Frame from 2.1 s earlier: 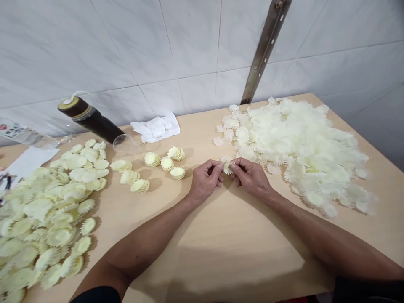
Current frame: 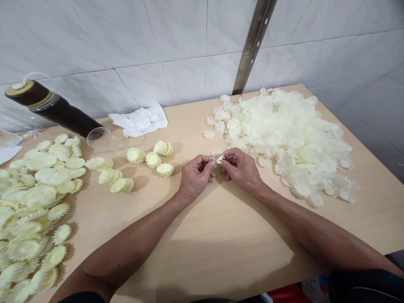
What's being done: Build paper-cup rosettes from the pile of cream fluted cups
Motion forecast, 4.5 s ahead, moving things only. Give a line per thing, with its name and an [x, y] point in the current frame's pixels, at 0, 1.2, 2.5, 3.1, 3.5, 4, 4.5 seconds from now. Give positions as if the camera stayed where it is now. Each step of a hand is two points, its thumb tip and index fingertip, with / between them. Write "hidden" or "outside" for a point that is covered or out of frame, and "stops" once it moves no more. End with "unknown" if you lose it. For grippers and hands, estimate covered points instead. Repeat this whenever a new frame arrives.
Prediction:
left hand: [218, 160]/[215, 163] [215, 156]/[211, 162] [211, 153]/[208, 160] [210, 153]/[211, 159] [216, 157]/[215, 163] stops
right hand: [218, 160]/[221, 159] [219, 160]/[218, 159] [251, 133]/[250, 139] [252, 146]/[245, 143] [217, 165]/[220, 159] [219, 159]/[222, 165] [224, 160]/[220, 166]

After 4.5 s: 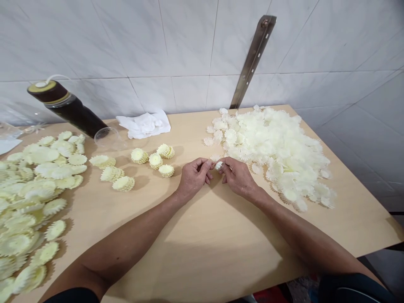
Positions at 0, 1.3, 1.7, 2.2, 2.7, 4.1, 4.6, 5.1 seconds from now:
right hand: [222, 164]/[218, 170] [216, 161]/[220, 167] [218, 162]/[223, 161] [219, 162]/[216, 163] [215, 163]/[216, 161] [219, 165]/[214, 169] [218, 164]/[215, 173] [215, 163]/[220, 161]

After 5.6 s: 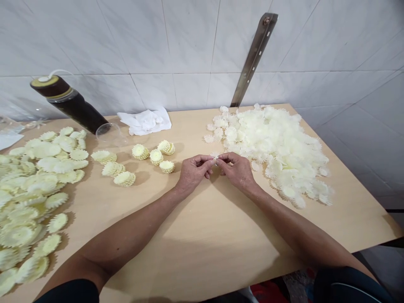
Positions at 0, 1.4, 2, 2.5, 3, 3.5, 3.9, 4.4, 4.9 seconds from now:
thin cream fluted cup: hidden [226, 150] [223, 158] [228, 155] [227, 158] [227, 158] [236, 161] hidden hidden
left hand: [218, 160]/[215, 160] [211, 153]/[207, 156] [218, 162]/[210, 157] [217, 159]/[213, 162] [217, 160]/[212, 161] [215, 158]/[209, 159] [215, 158]/[208, 156] [217, 161]/[209, 157] [220, 167]/[214, 161]
right hand: [216, 159]/[217, 161] [229, 148]/[230, 154] [225, 159]/[226, 154] [230, 152]/[230, 151] [225, 156]/[228, 153] [226, 156]/[228, 154] [233, 158]/[236, 159] [247, 159]/[246, 161] [214, 166]/[215, 165]

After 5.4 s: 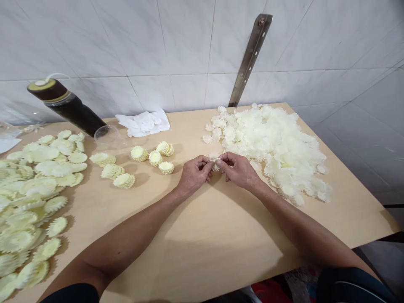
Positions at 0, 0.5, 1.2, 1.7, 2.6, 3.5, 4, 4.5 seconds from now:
right hand: [215, 162]/[218, 165] [213, 162]/[217, 167] [214, 160]/[219, 170] [214, 158]/[218, 166] [217, 163]/[212, 160] [218, 165]/[218, 153] [215, 169]/[214, 167] [219, 159]/[218, 163]

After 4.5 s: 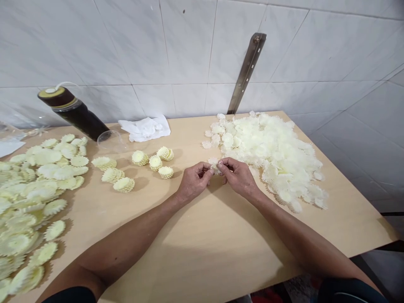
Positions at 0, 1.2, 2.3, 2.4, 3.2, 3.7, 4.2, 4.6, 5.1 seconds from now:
small stack of cream fluted cups: [215, 168] [218, 168] [212, 168] [212, 168] [207, 161] [215, 163] [217, 167] [223, 161] hidden
left hand: [215, 170]/[214, 171] [214, 169]/[213, 169] [216, 167]/[210, 174] [216, 167]/[209, 174] [206, 159]/[202, 167] [212, 163]/[212, 169] [215, 166]/[215, 171] [217, 168]/[217, 173] [222, 176]/[220, 180]
right hand: [217, 165]/[217, 168] [218, 166]/[220, 176] [216, 168]/[215, 170] [217, 166]/[216, 170] [249, 143]/[247, 148] [259, 141]/[263, 136] [221, 165]/[221, 163] [229, 162]/[225, 161] [270, 138]/[268, 133]

